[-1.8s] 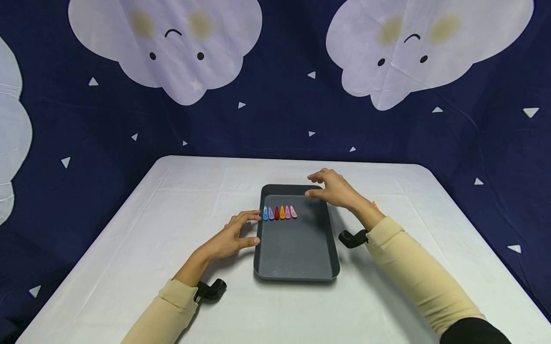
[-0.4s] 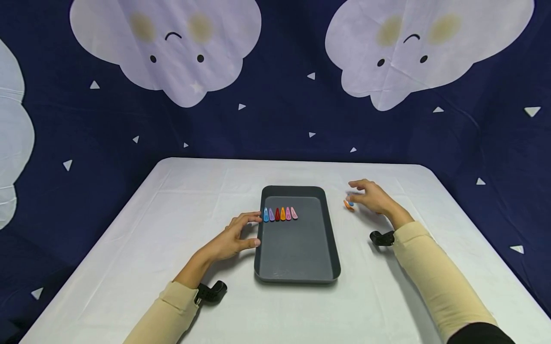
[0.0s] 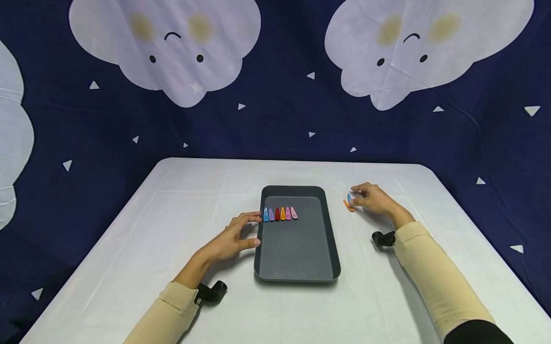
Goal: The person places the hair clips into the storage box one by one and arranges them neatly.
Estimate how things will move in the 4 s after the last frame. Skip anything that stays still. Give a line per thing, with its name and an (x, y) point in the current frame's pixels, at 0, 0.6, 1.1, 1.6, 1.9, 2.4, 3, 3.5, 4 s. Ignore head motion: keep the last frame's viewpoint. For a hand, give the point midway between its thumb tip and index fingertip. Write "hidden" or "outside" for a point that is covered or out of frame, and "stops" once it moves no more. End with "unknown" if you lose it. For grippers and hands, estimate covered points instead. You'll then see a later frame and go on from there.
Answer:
blue hair clip: (350, 199) (350, 198) (350, 198) (350, 198) (350, 195) (340, 190) (322, 194) (310, 201) (304, 204)
right hand: (352, 195) (351, 198) (351, 199) (351, 198) (350, 194) (340, 190) (321, 194) (309, 201) (303, 204)

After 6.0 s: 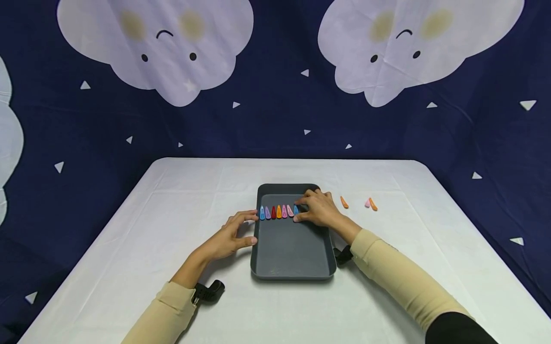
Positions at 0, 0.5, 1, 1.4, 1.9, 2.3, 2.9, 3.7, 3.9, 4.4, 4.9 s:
right hand: (294, 211) (295, 210) (300, 201) (310, 192) (323, 189) (331, 190) (343, 194) (346, 201) stops

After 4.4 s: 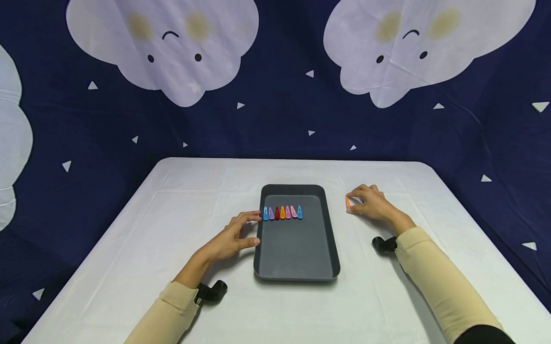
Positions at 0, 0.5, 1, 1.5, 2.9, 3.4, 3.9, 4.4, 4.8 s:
orange hair clip: (348, 203) (348, 202) (347, 199) (337, 194) (308, 202) (305, 207) (305, 210) stops
right hand: (348, 203) (348, 203) (348, 199) (338, 195) (308, 203) (305, 209) (304, 212) stops

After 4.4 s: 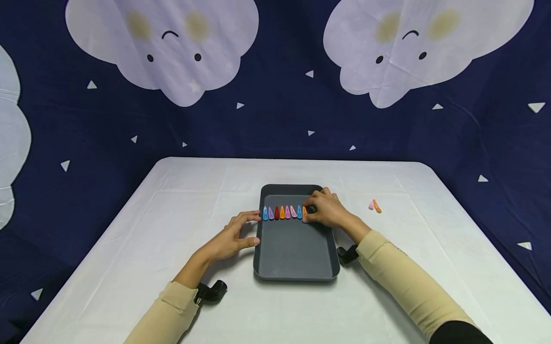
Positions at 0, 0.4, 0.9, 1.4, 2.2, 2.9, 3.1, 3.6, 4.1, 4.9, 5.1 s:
orange hair clip: (377, 206) (377, 206) (377, 206) (377, 206) (377, 206) (377, 206) (377, 206) (377, 206) (377, 205) (374, 201) (365, 197)
right hand: (303, 213) (303, 213) (305, 208) (321, 195) (356, 191) (376, 198) (378, 201) (378, 205) (378, 206) (374, 201) (366, 197)

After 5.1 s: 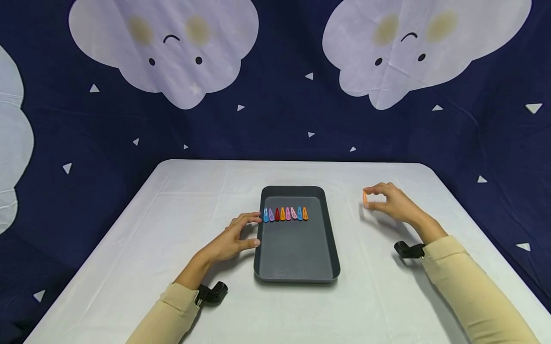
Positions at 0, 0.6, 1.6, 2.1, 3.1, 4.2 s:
orange hair clip: (365, 198) (340, 197) (313, 206) (311, 210) stops
right hand: (366, 198) (341, 198) (314, 207) (310, 211) (309, 214) (325, 194)

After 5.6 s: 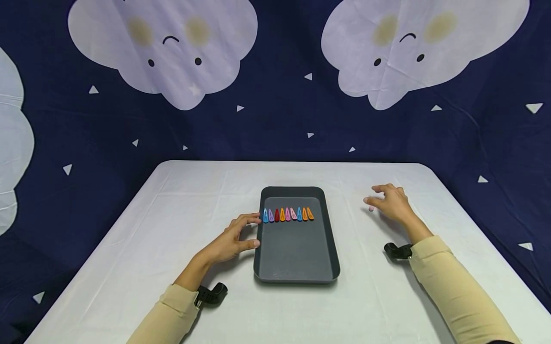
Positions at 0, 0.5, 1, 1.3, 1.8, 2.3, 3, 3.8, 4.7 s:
light pink hair clip: (371, 208) (373, 206) (374, 204) (374, 204) (374, 204) (366, 197) (340, 193) (319, 204) (316, 210)
right hand: (370, 193) (373, 200) (374, 204) (373, 204) (374, 204) (366, 197) (340, 195) (318, 204) (315, 212)

